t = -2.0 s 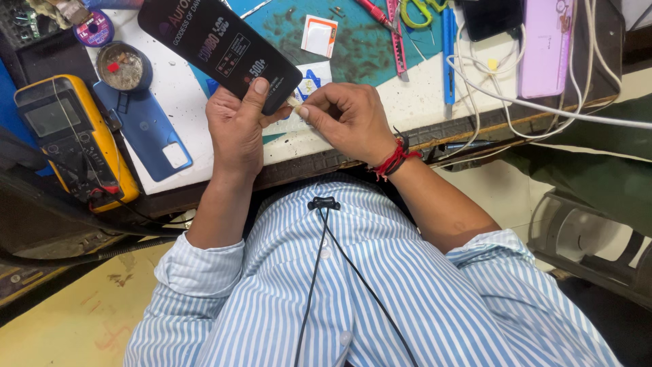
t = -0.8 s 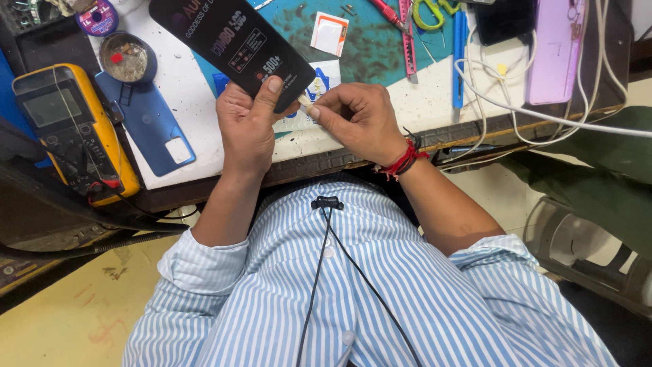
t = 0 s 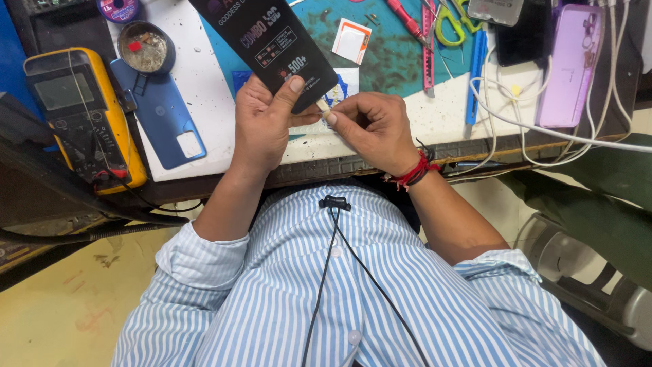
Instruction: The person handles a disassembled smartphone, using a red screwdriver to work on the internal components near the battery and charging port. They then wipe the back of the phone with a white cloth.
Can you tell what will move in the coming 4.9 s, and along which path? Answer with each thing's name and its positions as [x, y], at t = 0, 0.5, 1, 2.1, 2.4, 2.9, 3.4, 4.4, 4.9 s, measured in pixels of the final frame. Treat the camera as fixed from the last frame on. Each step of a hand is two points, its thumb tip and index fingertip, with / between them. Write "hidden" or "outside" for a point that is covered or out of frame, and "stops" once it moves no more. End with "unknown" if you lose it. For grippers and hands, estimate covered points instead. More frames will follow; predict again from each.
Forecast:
disassembled smartphone: [267, 43] [264, 45] [265, 46] [268, 50] [260, 57] [258, 57] [255, 56] stops
white charging cable: [325, 108] [343, 132] [344, 133] [331, 123] [359, 159] [345, 144] [344, 137] stops
left hand: [297, 79]/[303, 76] [299, 83]/[304, 79] [300, 84]/[304, 80] [300, 95]/[306, 85] [296, 102]/[302, 92] [295, 99]/[301, 89] [294, 93]/[301, 86] stops
right hand: [330, 117]/[336, 115] [347, 103]/[350, 116] [342, 107]/[351, 121] [336, 114]/[345, 103] [394, 34]/[402, 19] [339, 101]/[335, 87] [343, 99]/[333, 88] [347, 99]/[341, 98] [348, 100]/[342, 99]

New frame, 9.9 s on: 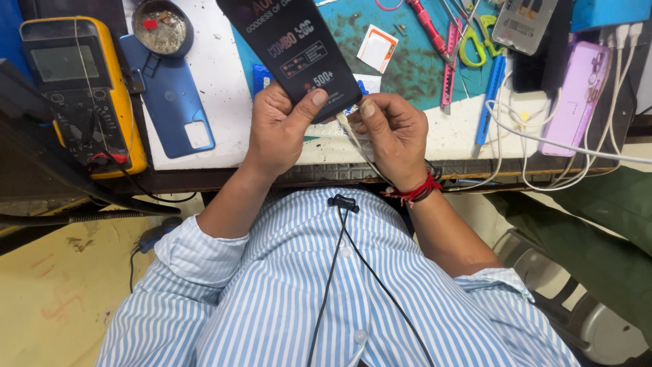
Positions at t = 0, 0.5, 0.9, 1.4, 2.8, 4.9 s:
disassembled smartphone: [291, 51] [298, 52] [297, 48] [327, 57] [343, 94] [340, 97]
white charging cable: [359, 143] [359, 148] [365, 165] hidden [395, 109] [395, 109]
red screwdriver: [429, 26] [429, 26] [429, 26] [429, 26] outside hidden
left hand: [321, 94]/[330, 87] [326, 98]/[333, 91] [327, 96]/[334, 80] [300, 136]/[237, 83] [326, 139]/[275, 50] [327, 142]/[266, 44]
right hand: [368, 106]/[360, 104] [372, 102]/[364, 98] [340, 74]/[334, 54] [374, 82]/[375, 66] outside unknown

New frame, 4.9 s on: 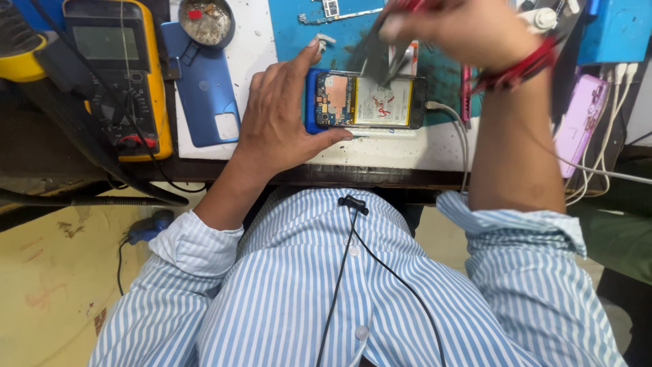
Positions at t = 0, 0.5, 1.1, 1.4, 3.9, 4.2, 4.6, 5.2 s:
disassembled smartphone: [370, 101] [360, 98] [349, 97] [356, 89] [365, 99] [348, 100] stops
red screwdriver: hidden [346, 62] [345, 78] [337, 107] hidden [366, 34] [357, 36] [347, 41]
black motherboard cover: hidden [336, 101] [332, 97] [326, 89] [330, 98] stops
left hand: [348, 143]/[311, 42] [346, 141]/[308, 40] [345, 140]/[314, 50] [335, 145]/[316, 103] [329, 119]/[313, 80] [323, 72]/[311, 34] [290, 78]/[278, 35] [302, 86]/[285, 56]

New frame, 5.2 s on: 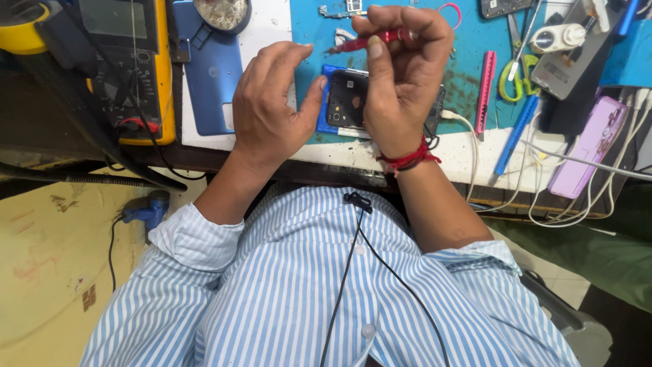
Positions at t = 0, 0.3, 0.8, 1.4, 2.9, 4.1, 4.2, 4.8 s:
disassembled smartphone: [365, 102] [365, 102] [365, 102] [365, 102] [343, 105] [340, 104] [339, 106] [374, 99]
red screwdriver: [374, 41] [364, 61] [370, 66] [367, 72] hidden hidden hidden [337, 52]
left hand: [320, 82]/[307, 50] [322, 80]/[314, 69] [322, 82]/[317, 74] [335, 93]/[327, 73] [354, 139]/[338, 55] [351, 136]/[339, 52] [351, 135]/[338, 51] [298, 85]/[285, 38]
right hand: [372, 43]/[398, 24] [368, 67]/[395, 49] [372, 69]/[403, 50] [368, 77]/[393, 40] [358, 104]/[372, 88] [359, 106]/[365, 88] [351, 101]/[364, 84] [339, 54]/[346, 24]

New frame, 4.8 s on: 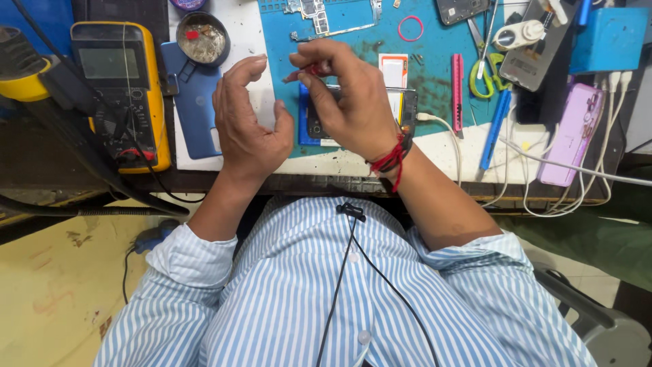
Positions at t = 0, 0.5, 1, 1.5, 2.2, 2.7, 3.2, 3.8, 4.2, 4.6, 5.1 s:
disassembled smartphone: [392, 108] [392, 108] [392, 108] [333, 112] [334, 117] [342, 122] [340, 122] [342, 112] stops
red screwdriver: [308, 71] [338, 71] [324, 89] [326, 70] hidden hidden hidden [323, 55] [339, 52] [342, 68] [343, 83]
left hand: [279, 105]/[260, 64] [296, 102]/[290, 93] [304, 109]/[296, 89] [333, 150]/[295, 59] [335, 149]/[300, 60] [335, 149]/[298, 62] [334, 149]/[298, 64] [284, 106]/[262, 63] [294, 103]/[276, 70] [300, 107]/[293, 96] [301, 107]/[294, 102]
right hand: [311, 74]/[312, 46] [343, 72]/[356, 35] [324, 92]/[331, 44] [328, 73]/[321, 44] [329, 82]/[346, 64] [332, 85]/[337, 58] [317, 68]/[340, 66] [317, 54]/[322, 24] [345, 44]/[360, 10] [351, 56]/[367, 25] [340, 82]/[358, 56]

